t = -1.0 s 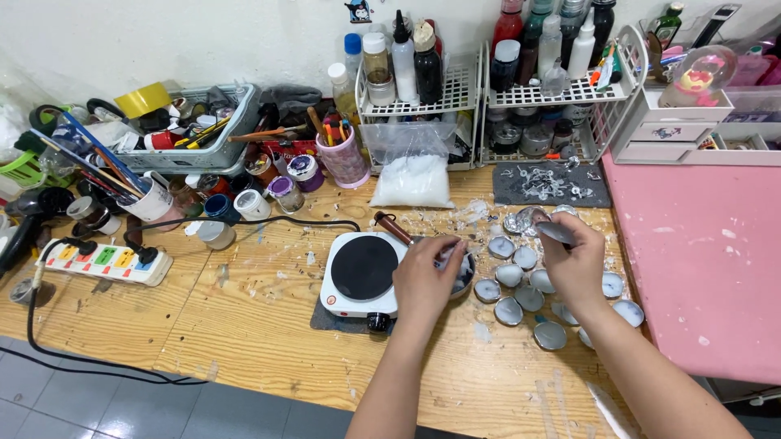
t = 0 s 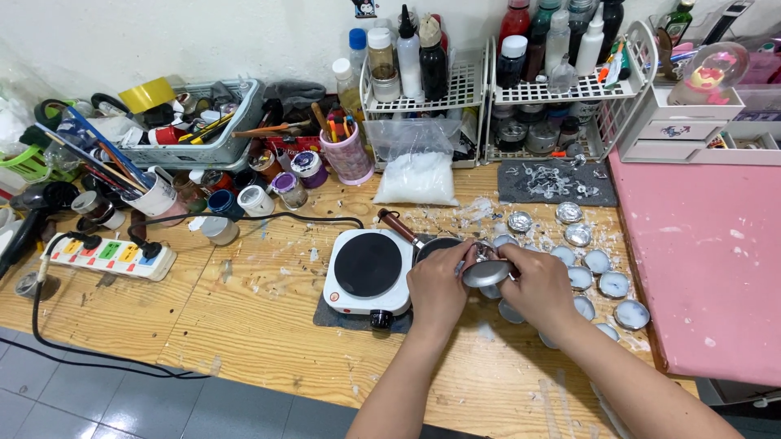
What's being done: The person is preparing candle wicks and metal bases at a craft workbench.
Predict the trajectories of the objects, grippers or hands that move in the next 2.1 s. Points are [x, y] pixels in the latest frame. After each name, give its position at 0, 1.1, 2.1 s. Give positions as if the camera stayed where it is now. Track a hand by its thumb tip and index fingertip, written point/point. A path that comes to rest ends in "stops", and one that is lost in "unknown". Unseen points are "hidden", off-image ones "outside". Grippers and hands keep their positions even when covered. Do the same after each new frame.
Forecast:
metal spoon: [488, 273] [536, 243] [521, 292]
aluminum tealight cup: [483, 252] [470, 238] [448, 244]
left hand: [474, 249]/[471, 243] [449, 230]/[475, 220] [428, 235]/[456, 231]
right hand: [503, 270]/[498, 258] [526, 234]/[506, 253] [489, 268]/[477, 252]

